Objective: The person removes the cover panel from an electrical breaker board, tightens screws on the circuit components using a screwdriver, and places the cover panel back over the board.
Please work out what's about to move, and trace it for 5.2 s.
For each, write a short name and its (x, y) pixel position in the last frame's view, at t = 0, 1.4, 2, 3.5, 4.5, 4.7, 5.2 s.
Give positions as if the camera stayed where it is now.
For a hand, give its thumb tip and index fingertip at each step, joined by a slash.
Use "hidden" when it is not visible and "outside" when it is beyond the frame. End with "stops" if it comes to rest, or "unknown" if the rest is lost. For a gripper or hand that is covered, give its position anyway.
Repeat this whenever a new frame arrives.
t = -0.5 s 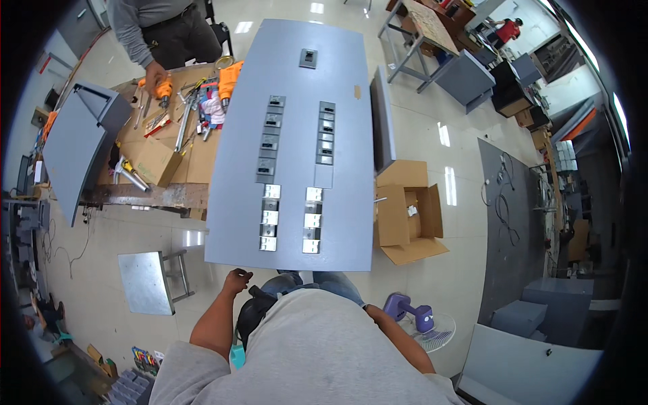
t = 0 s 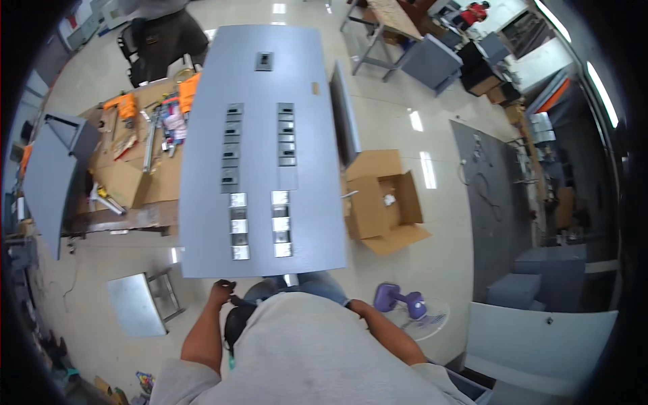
left hand: (235, 283)/(232, 285) (227, 285)/(223, 286) (230, 285)/(226, 287) (228, 282)/(225, 285) (215, 276)/(217, 278) (178, 266)/(184, 268) (186, 234)/(185, 232)
right hand: (342, 312)/(343, 311) (343, 320)/(339, 312) (337, 311)/(342, 311) (337, 311)/(340, 310) (350, 290)/(349, 291) (357, 260)/(354, 261) (334, 252)/(342, 243)

